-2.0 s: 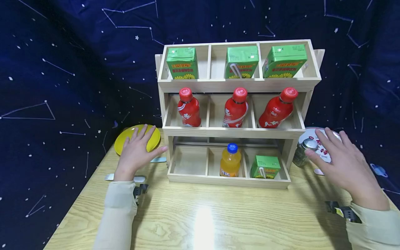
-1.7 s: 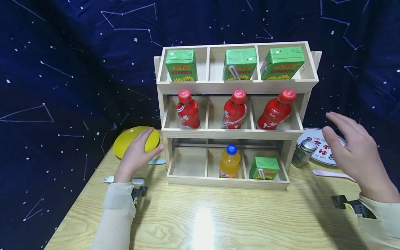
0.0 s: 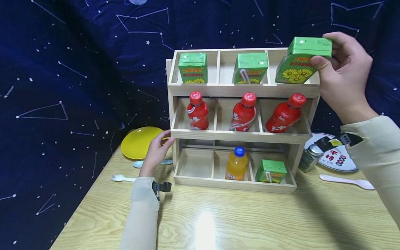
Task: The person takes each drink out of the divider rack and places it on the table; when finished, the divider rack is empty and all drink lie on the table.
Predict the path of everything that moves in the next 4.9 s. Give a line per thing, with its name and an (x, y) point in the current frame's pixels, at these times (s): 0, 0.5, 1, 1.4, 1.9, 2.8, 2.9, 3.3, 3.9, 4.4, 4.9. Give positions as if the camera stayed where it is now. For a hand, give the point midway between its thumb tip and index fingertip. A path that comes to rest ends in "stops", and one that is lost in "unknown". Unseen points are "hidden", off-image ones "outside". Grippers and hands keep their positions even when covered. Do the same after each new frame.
green drink carton: (302, 60) (342, 71) (369, 123) (347, 161) (325, 172) (315, 176) stops
right hand: (319, 47) (370, 52) (398, 107) (367, 147) (340, 165) (329, 169) (334, 168) (352, 147) (320, 87) (272, 62) (261, 60)

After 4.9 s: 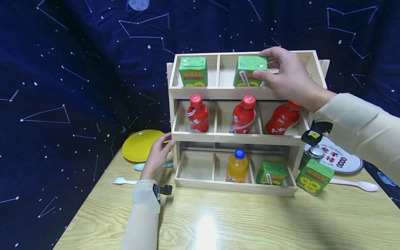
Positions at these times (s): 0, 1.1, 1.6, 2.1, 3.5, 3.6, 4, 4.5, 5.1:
green drink carton: (251, 72) (342, 102) hidden hidden (347, 185) stops
right hand: (260, 63) (364, 82) unknown

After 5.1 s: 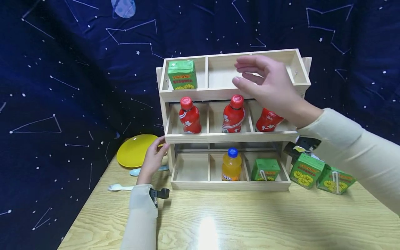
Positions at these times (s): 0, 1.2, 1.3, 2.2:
green drink carton: (182, 76) (183, 75) (184, 74) (228, 61)
right hand: (240, 70) (189, 69) (189, 66) (241, 44)

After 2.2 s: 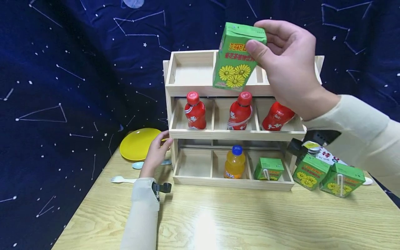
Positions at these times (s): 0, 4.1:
green drink carton: (238, 56) (391, 187)
right hand: (255, 38) (379, 154)

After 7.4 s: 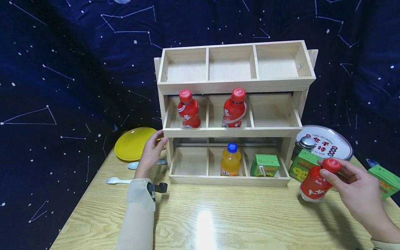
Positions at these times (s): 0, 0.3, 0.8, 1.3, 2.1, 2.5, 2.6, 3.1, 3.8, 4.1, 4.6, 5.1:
red drink bottle: (234, 110) (234, 110) (234, 110) (234, 110) (234, 110) (235, 109) (234, 109) (235, 109) (253, 126) (267, 151) (296, 187) (335, 209)
right hand: (326, 165) (323, 167) (320, 167) (322, 153) (261, 112) (241, 96) (239, 96) (238, 95) (261, 104) (276, 131) (307, 169) (348, 186)

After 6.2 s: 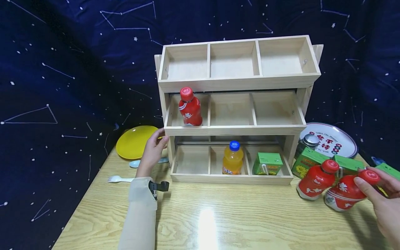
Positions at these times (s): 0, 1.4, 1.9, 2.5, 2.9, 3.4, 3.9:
red drink bottle: (190, 108) (190, 108) (190, 108) (190, 108) (191, 109) (198, 105) (220, 131)
right hand: (364, 170) (283, 152) (230, 124) (191, 95) (187, 95) (198, 87) (222, 108)

